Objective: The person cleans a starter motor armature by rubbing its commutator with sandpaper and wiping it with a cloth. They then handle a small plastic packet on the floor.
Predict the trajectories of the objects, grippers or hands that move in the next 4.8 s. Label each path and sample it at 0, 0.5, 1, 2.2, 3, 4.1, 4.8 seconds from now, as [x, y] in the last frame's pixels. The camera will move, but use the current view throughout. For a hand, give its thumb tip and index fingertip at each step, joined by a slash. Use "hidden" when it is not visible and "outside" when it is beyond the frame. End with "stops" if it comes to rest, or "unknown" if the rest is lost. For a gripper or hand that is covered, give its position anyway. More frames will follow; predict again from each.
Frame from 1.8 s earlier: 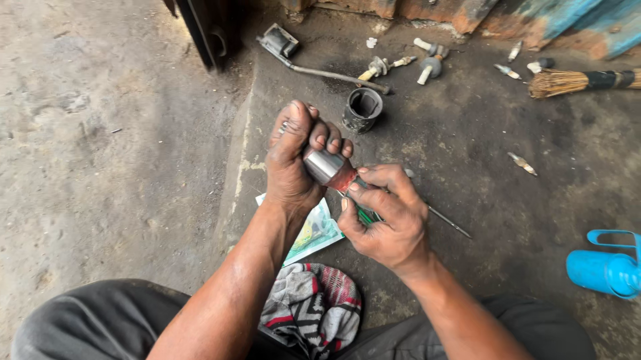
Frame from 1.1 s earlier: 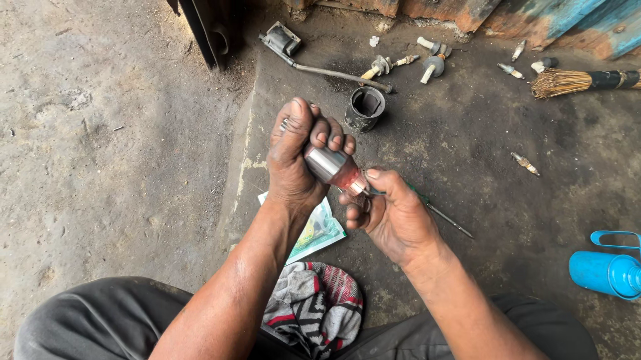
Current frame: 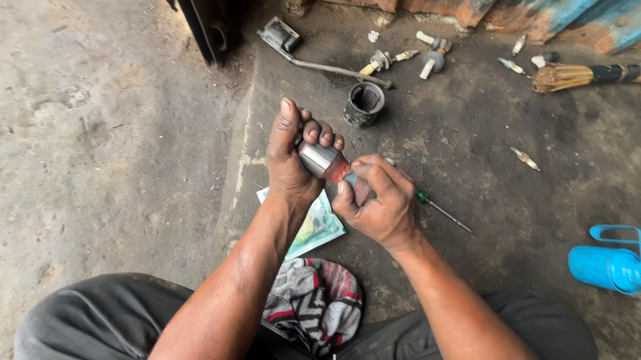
starter motor armature: [322, 161] [322, 167] [325, 167] [330, 160] [334, 161] [329, 164] [334, 154]
reddish-brown sandpaper strip: [358, 187] [354, 194] [356, 198] [370, 183] [365, 189] [360, 200] [366, 185]
left hand: [282, 104]/[306, 117] [272, 106]/[306, 124] [272, 106]/[310, 122] [274, 107]/[313, 127] [287, 97]/[316, 122] [279, 97]/[314, 127] [287, 91]/[324, 106]
right hand: [347, 182]/[360, 173] [354, 175]/[351, 176] [358, 166]/[339, 180] [369, 171]/[367, 170] [365, 162]/[360, 173] [365, 179]/[362, 175] [366, 160]/[358, 162]

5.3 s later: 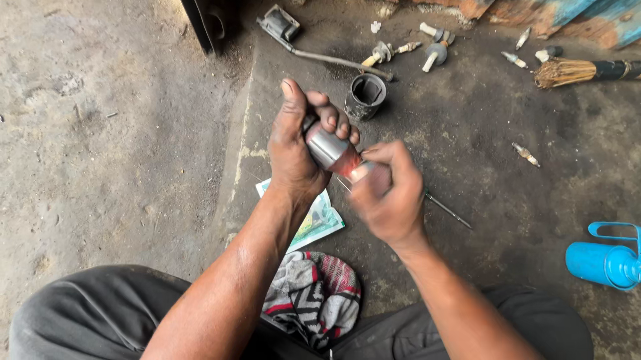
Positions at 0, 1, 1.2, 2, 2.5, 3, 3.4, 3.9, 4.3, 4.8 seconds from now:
starter motor armature: [330, 150] [319, 146] [314, 136] [364, 173] [327, 142] [343, 168] [332, 164] [327, 155] [319, 149] [322, 149]
reddish-brown sandpaper strip: [373, 177] [428, 197] [436, 200] stops
grey, red and black patterned cloth: [312, 296] [312, 296] [312, 296] [400, 196] [382, 212] [360, 293] [337, 273] [323, 265] stops
left hand: [280, 92]/[320, 104] [263, 80]/[303, 110] [249, 73]/[289, 101] [307, 107]/[342, 141] [257, 80]/[296, 110] [283, 91]/[322, 132] [272, 80]/[316, 127] [283, 82]/[315, 118] [272, 91]/[302, 117] [267, 80]/[307, 114]
right hand: [368, 167]/[369, 166] [377, 182]/[388, 165] [325, 333]/[349, 301] [388, 203]/[408, 161] [377, 181]/[393, 144] [392, 261]/[341, 244] [356, 271]/[342, 238] [368, 175]/[354, 171] [368, 167]/[362, 159] [342, 183]/[351, 160]

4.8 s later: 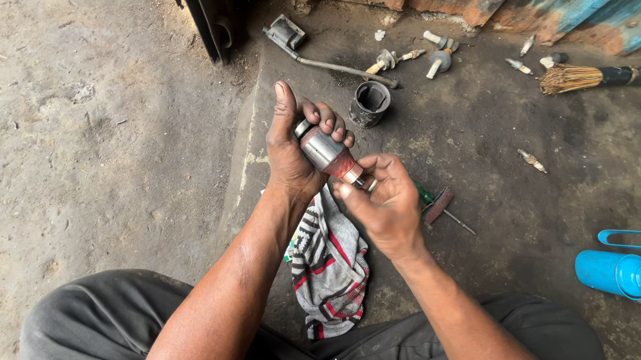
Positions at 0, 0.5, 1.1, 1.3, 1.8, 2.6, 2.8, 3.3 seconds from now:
starter motor armature: [327, 153] [327, 155] [318, 150] [295, 135] [306, 135] [303, 131] [294, 131] [294, 131]
grey, red and black patterned cloth: [329, 267] [329, 267] [329, 267] [325, 276] [330, 294] stops
green and white plastic packet: [293, 241] [293, 241] [293, 241] [293, 241] [293, 241] [322, 199] [348, 180] [341, 173]
small green screwdriver: [363, 207] [363, 207] [363, 207] [363, 207] [354, 191] [383, 173] [392, 168] [401, 160]
left hand: [274, 85]/[313, 118] [270, 86]/[313, 121] [260, 86]/[300, 118] [259, 102]/[276, 113] [302, 122]/[294, 113] [324, 134]/[302, 108] [353, 175]/[338, 142] [351, 157]/[349, 152]
right hand: [347, 186]/[357, 164] [353, 181]/[360, 171] [344, 202]/[363, 171] [326, 277]/[323, 221] [362, 200]/[362, 187] [328, 215]/[338, 201] [356, 195]/[365, 183] [376, 162]/[373, 156]

